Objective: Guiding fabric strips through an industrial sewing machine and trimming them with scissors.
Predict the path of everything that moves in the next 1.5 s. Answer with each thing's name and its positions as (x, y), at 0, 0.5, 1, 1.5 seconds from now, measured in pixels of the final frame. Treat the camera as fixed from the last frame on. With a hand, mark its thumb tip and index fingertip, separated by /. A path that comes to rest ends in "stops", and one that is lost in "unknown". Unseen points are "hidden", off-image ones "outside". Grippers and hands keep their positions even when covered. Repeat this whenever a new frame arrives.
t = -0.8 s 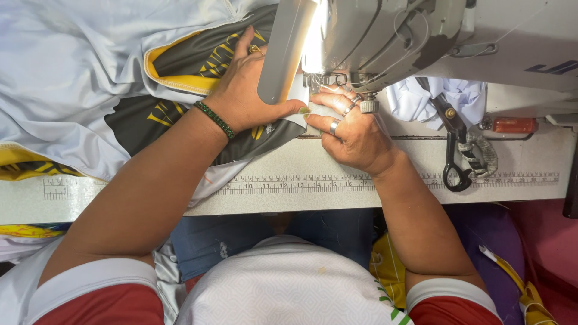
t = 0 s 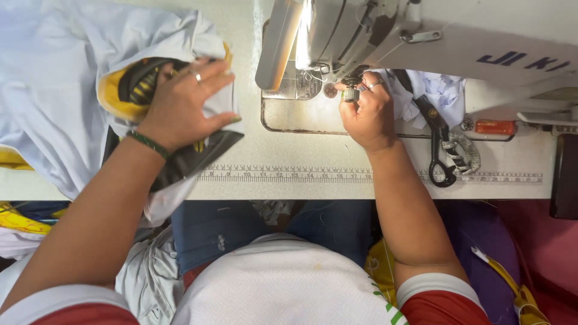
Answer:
white jersey with black and yellow trim: (90, 97) (95, 126) stops
left hand: (240, 119)/(238, 80) (327, 106)/(317, 75) (307, 154)/(314, 157) (263, 116)/(266, 123)
right hand: (353, 95)/(339, 88) (351, 97)/(347, 89) (333, 99)/(336, 95) (331, 110)/(325, 120)

